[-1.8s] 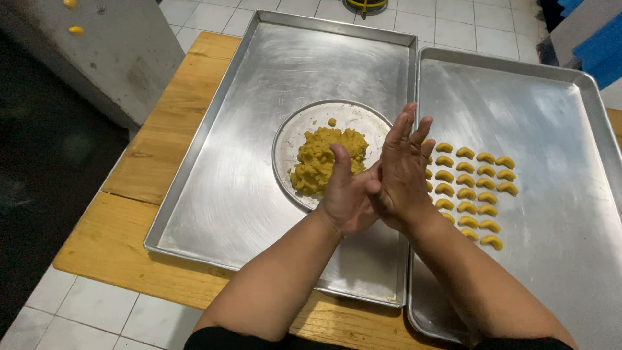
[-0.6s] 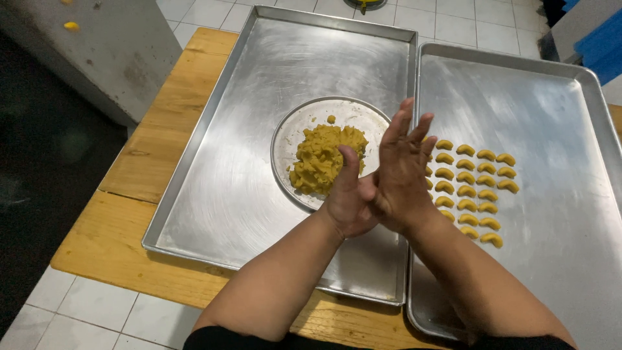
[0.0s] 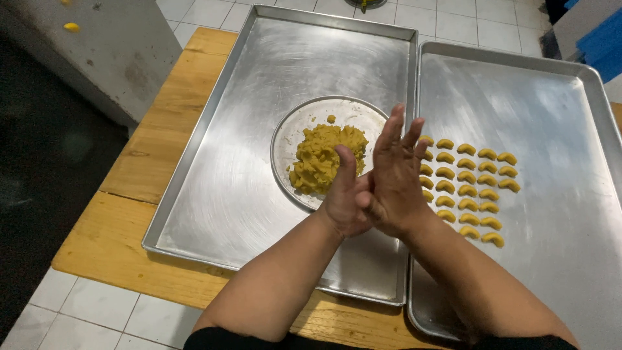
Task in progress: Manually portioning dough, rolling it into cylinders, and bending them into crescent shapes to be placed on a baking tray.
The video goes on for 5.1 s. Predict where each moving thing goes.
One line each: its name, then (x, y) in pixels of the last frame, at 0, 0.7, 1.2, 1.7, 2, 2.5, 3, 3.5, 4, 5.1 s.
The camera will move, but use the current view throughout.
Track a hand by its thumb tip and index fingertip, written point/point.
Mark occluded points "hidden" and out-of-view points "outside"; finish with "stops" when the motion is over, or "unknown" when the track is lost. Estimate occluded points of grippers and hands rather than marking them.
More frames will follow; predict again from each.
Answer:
small yellow dough piece: hidden hidden hidden hidden hidden (368, 184) (355, 174) (362, 168) (372, 168) (522, 202)
left hand: (328, 145)/(413, 145) (322, 158)/(369, 139) (322, 152)/(391, 123) (323, 158)/(405, 144) (322, 146)/(389, 119) (315, 146)/(383, 146) (296, 140)/(354, 131) (338, 146)/(360, 119) (361, 161)/(343, 119) (512, 256)/(499, 210)
right hand: (355, 206)/(391, 120) (354, 208)/(387, 129) (355, 207)/(390, 128) (376, 182)/(415, 112) (339, 235)/(364, 144) (399, 169)/(427, 100) (353, 189)/(357, 165) (365, 170)/(361, 162) (369, 171)/(368, 164) (515, 205)/(520, 198)

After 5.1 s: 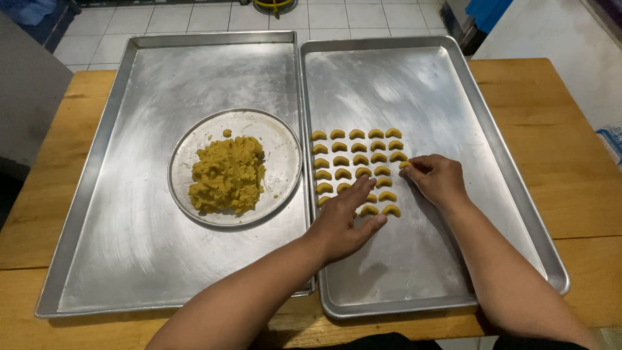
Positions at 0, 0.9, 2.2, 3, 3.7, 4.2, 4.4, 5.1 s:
small yellow dough piece: (405, 165) (401, 171) hidden (380, 167) stops
small yellow dough piece: hidden hidden hidden hidden (257, 165) (243, 185) (237, 194) hidden
left hand: (385, 218)/(374, 180) (363, 196)/(359, 181) (261, 152)/(259, 138) (219, 153)/(216, 142) (212, 147)/(239, 147) (228, 152)/(266, 155) (220, 148)/(273, 158) (212, 154)/(279, 148)
right hand: (406, 169)/(409, 162) (410, 169)/(414, 159) (346, 180)/(344, 169) (256, 182)/(252, 174) (262, 156)/(258, 157) (232, 201)/(224, 197) (236, 193)/(234, 187) (218, 218)/(223, 145)

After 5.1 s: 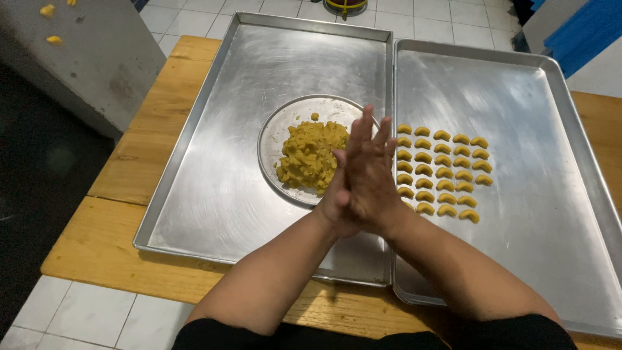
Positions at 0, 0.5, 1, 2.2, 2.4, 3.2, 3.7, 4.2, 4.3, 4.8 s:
left hand: (328, 131)/(392, 138) (300, 132)/(377, 128) (315, 145)/(390, 141) (316, 145)/(377, 136) (298, 133)/(377, 130) (309, 137)/(378, 130) (314, 135)/(374, 128) (308, 138)/(372, 139) (310, 134)/(377, 136) (335, 146)/(378, 126)
right hand: (333, 191)/(354, 123) (338, 211)/(361, 125) (343, 198)/(372, 118) (322, 218)/(341, 140) (324, 209)/(336, 140) (336, 178)/(359, 111) (353, 160)/(376, 103) (369, 151)/(378, 104) (344, 178)/(358, 119) (364, 160)/(392, 102)

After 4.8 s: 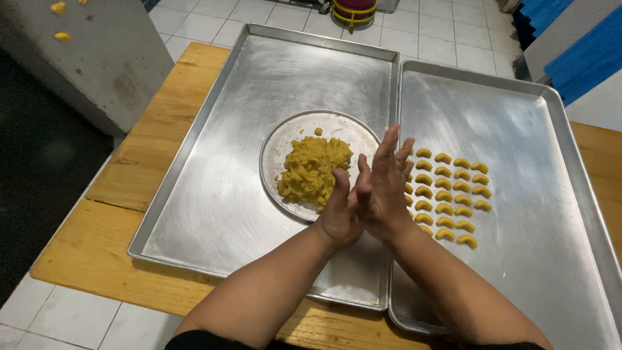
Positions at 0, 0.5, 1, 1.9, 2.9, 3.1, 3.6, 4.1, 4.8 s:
small yellow dough piece: hidden hidden hidden hidden hidden (359, 202) (353, 195) (360, 197) (398, 194)
left hand: (335, 169)/(378, 149) (316, 163)/(369, 152) (309, 163)/(366, 144) (314, 186)/(367, 144) (315, 153)/(391, 150) (305, 161)/(375, 160) (299, 160)/(348, 154) (338, 166)/(355, 150) (357, 181)/(352, 153)
right hand: (363, 186)/(392, 128) (363, 181)/(394, 127) (357, 187)/(385, 133) (353, 195)/(383, 139) (357, 180)/(399, 127) (381, 175)/(414, 119) (351, 212)/(356, 185) (358, 202)/(358, 192) (399, 196)/(401, 186)

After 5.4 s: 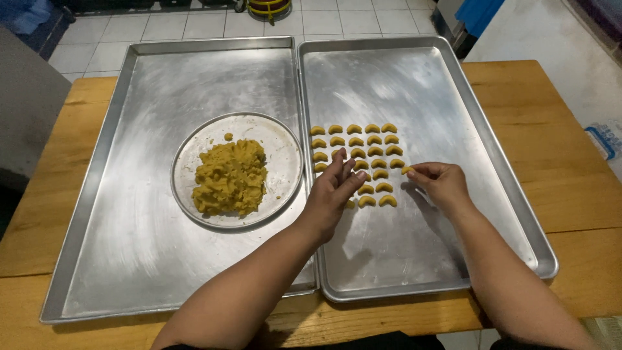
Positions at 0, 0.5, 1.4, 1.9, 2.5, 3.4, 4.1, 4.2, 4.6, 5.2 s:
small yellow dough piece: hidden hidden hidden hidden hidden hidden hidden hidden (247, 192) (228, 202)
left hand: (363, 173)/(342, 151) (346, 180)/(323, 150) (346, 180)/(328, 152) (337, 175)/(322, 150) (293, 150)/(288, 136) (204, 164)/(202, 154) (209, 164)/(214, 157) (211, 164)/(216, 157) (219, 165)/(241, 157) (176, 167)/(247, 156)
right hand: (403, 173)/(408, 170) (399, 178)/(403, 172) (400, 180)/(406, 173) (400, 180)/(405, 173) (404, 171)/(415, 160) (266, 198)/(246, 168) (261, 198)/(260, 192) (259, 196)/(260, 190) (252, 195)/(252, 182) (261, 166)/(249, 147)

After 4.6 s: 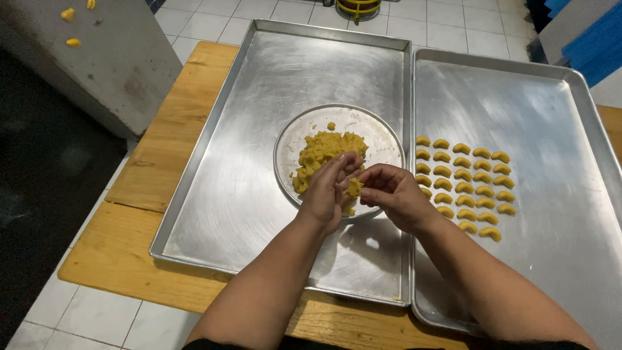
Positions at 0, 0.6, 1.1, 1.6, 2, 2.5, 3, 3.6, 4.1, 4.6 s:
small yellow dough piece: (354, 188) (341, 194) hidden hidden hidden hidden hidden hidden hidden hidden
left hand: (344, 155)/(357, 152) (303, 148)/(371, 153) (285, 153)/(339, 144) (291, 147)/(369, 144) (311, 274)/(310, 181) (306, 260)/(318, 170) (304, 257)/(324, 156) (304, 151)/(375, 139) (311, 149)/(384, 143) (312, 160)/(385, 146)
right hand: (359, 192)/(360, 179) (396, 168)/(384, 146) (317, 228)/(315, 155) (322, 228)/(327, 154) (327, 219)/(343, 145) (324, 219)/(341, 155) (320, 232)/(339, 146) (308, 264)/(320, 168) (320, 242)/(341, 150) (333, 203)/(364, 126)

